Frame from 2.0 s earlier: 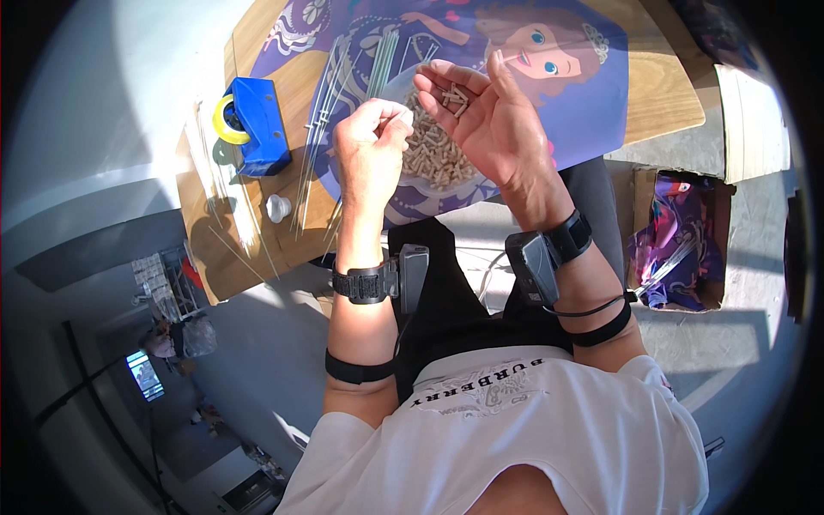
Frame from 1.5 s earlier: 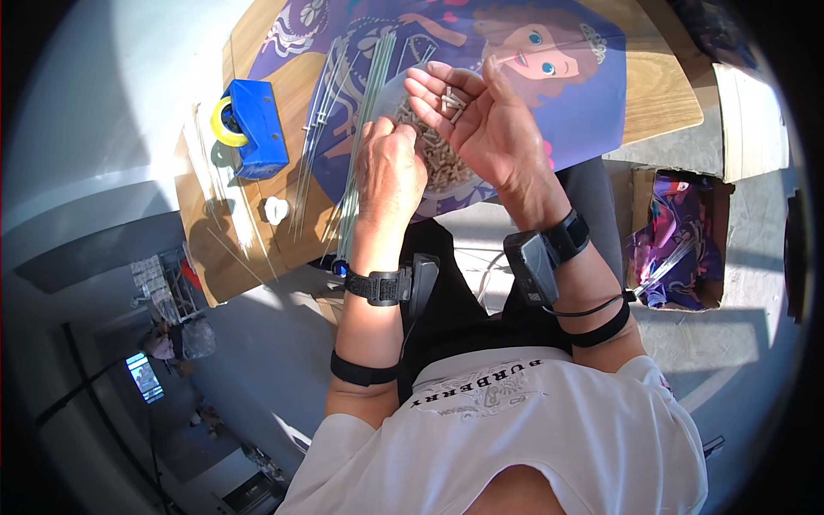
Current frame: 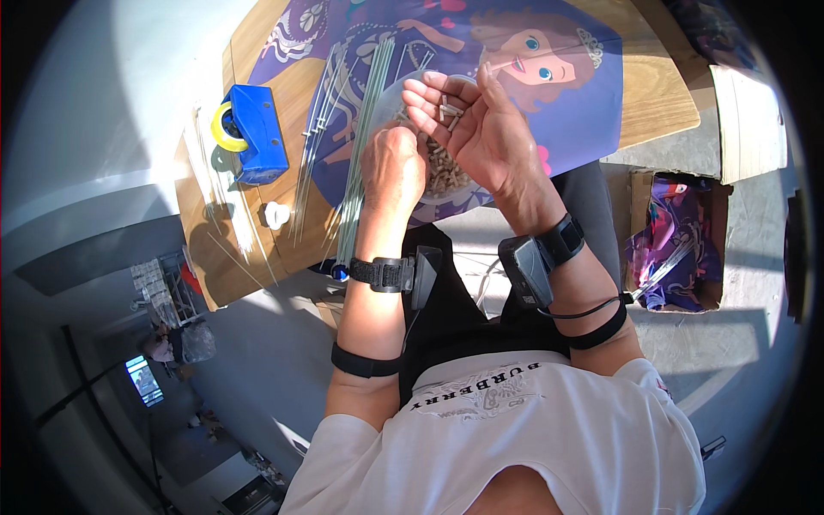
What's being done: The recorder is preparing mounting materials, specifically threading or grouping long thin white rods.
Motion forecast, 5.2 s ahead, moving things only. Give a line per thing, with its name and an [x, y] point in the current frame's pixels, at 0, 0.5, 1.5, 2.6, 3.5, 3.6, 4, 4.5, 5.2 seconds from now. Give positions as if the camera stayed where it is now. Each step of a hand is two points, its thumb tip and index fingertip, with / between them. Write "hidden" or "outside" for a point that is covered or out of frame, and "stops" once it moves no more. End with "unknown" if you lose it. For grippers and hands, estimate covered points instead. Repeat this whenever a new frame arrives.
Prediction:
left hand: [421, 134]/[410, 141] [408, 126]/[406, 124] [401, 127]/[400, 121] [407, 150]/[415, 142] [361, 147]/[358, 143] [349, 152]/[346, 149] [347, 151]/[345, 152] [353, 149]/[351, 149] [325, 141]/[329, 139]
right hand: [489, 69]/[428, 81] [489, 68]/[427, 81] [482, 68]/[432, 85] [471, 71]/[431, 89] [446, 93]/[425, 91] [445, 95]/[426, 93] [437, 102]/[420, 102] stops

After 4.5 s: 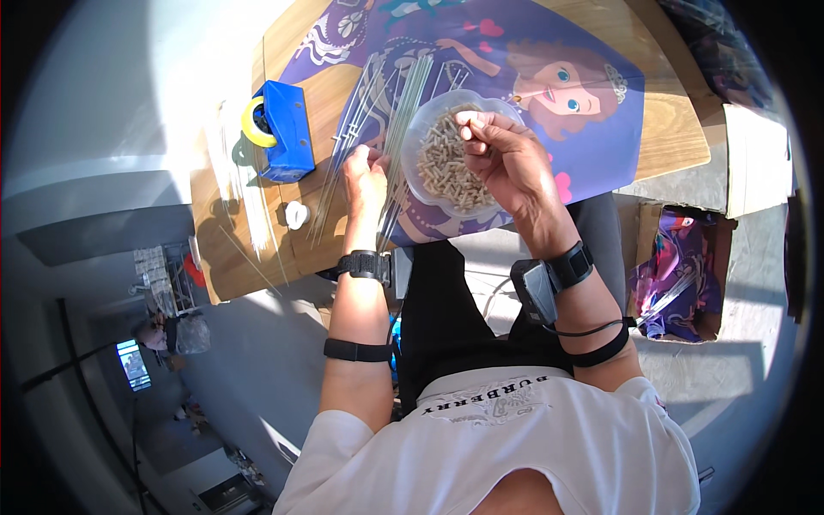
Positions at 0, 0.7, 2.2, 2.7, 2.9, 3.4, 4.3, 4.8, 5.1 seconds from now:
pair of long thin white rods: hidden [355, 129] [420, 259] [426, 221] [435, 231] [424, 257] [401, 262] [410, 250] [408, 257]
left hand: [380, 159]/[378, 158] [356, 148]/[360, 146] [419, 261]/[422, 274] [417, 229]/[419, 232] [428, 240]/[429, 245] [422, 255]/[424, 263] [394, 270]/[394, 273] unknown
right hand: [475, 122]/[462, 121] [476, 121]/[462, 119] [437, 187]/[445, 195] [487, 149]/[471, 148] [475, 155]/[467, 164] [456, 167]/[455, 183] [492, 150]/[486, 153] [492, 150]/[481, 143] [492, 154]/[479, 147]

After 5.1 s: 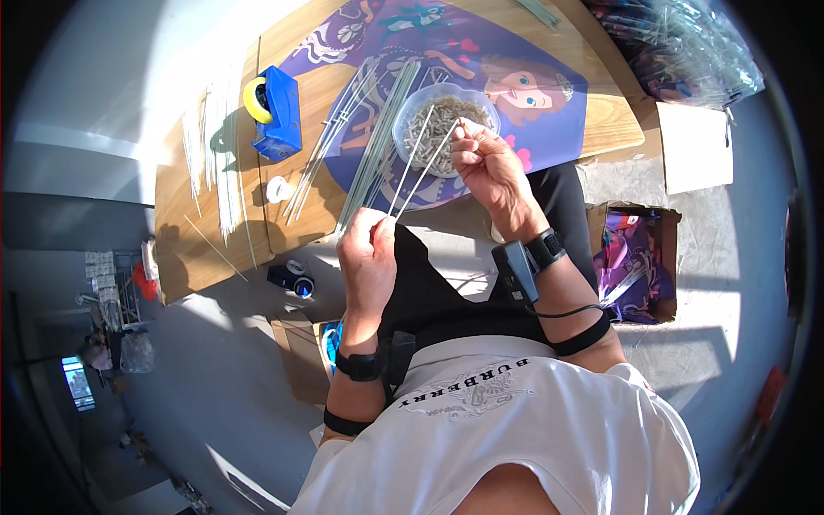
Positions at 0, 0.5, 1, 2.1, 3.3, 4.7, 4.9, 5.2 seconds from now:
left hand: [388, 221]/[386, 224] [387, 220]/[387, 224] [383, 219]/[379, 220] [398, 220]/[399, 231] [396, 219]/[397, 221] [400, 227]/[403, 225] stops
right hand: [469, 128]/[458, 123] [467, 128]/[457, 125] [470, 128]/[465, 124] [439, 188]/[433, 182] [459, 135]/[446, 134] [479, 122]/[465, 121] [473, 125]/[459, 118] [471, 127]/[456, 117]

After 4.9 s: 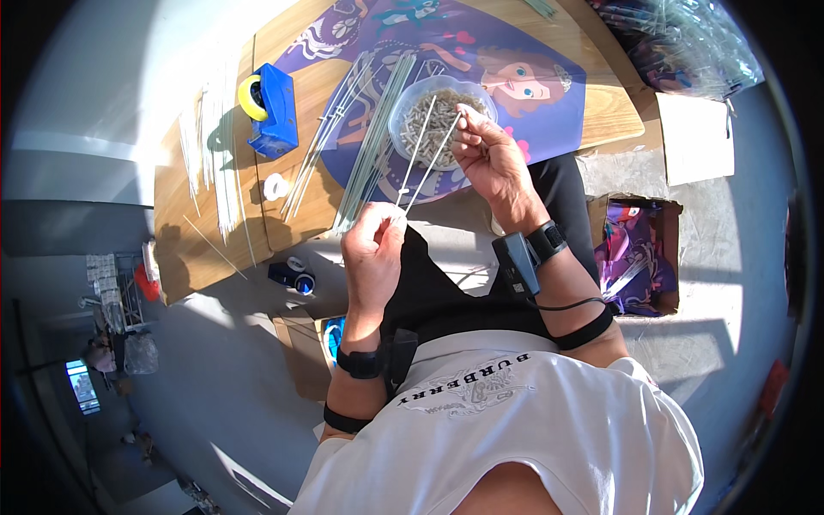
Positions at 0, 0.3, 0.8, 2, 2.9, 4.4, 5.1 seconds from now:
pair of long thin white rods: [403, 203] [404, 203] [403, 205] [409, 201] [329, 122] [332, 115] [332, 115]
small bunch of long thin white rods: hidden hidden hidden hidden hidden [410, 177] [394, 196]
left hand: [399, 221]/[402, 219] [399, 222]/[402, 218] [398, 221]/[400, 221] [409, 211]/[410, 216] [331, 121]/[331, 117] [406, 181]/[406, 191] [392, 199]/[391, 208]
right hand: [472, 117]/[458, 109] [470, 118]/[454, 109] [470, 118]/[455, 112] [430, 190]/[426, 184] [461, 124]/[457, 127] [442, 123]/[444, 129] [450, 110]/[440, 103]

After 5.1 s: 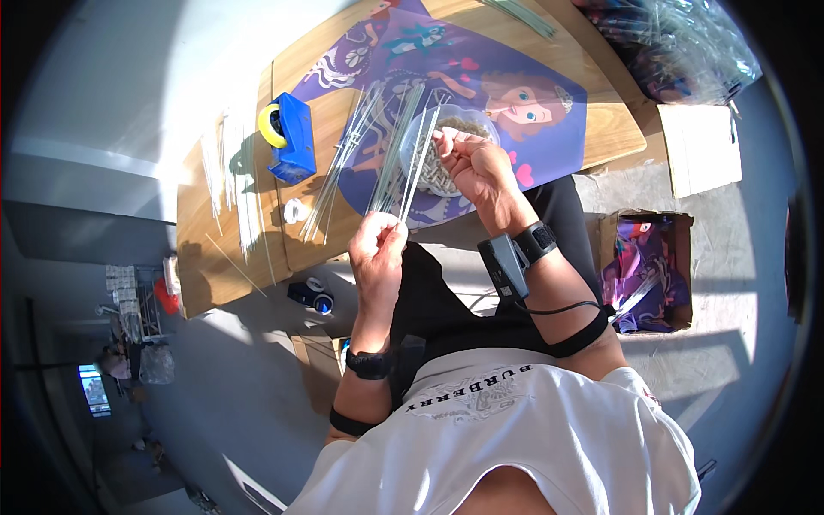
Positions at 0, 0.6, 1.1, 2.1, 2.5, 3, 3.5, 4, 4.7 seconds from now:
right hand: [454, 137]/[445, 131] [434, 140]/[440, 147] [451, 139]/[443, 137] [457, 135]/[446, 129] [459, 134]/[447, 129] [460, 133]/[447, 129] [468, 133]/[457, 133] [472, 135]/[455, 138] [464, 135]/[453, 138]

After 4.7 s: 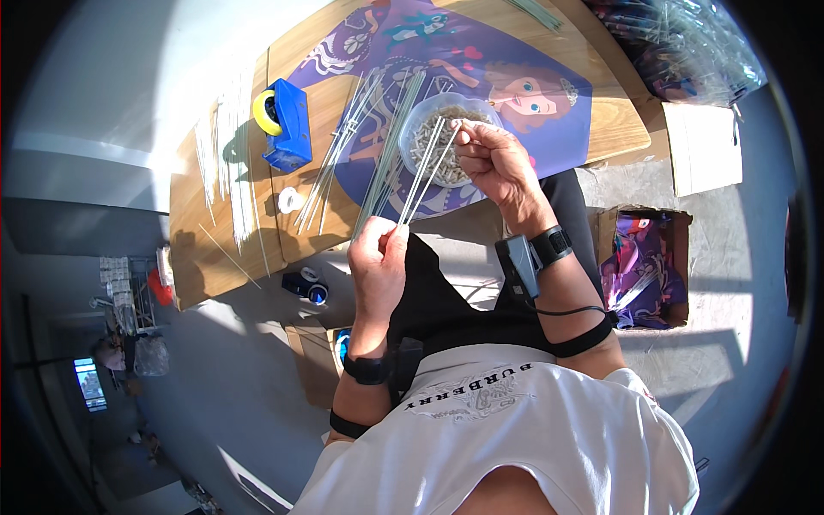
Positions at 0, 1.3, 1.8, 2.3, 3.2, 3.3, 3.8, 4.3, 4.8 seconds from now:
small bunch of long thin white rods: [402, 223] [394, 225] [403, 233] [410, 238] [408, 230] stops
right hand: [468, 124]/[456, 127] [474, 126]/[469, 129] [478, 134]/[478, 138] [491, 140]/[484, 138] [479, 129]/[463, 129] [483, 125]/[463, 128] [477, 127]/[463, 124] [474, 127]/[467, 124] [474, 132]/[472, 128]

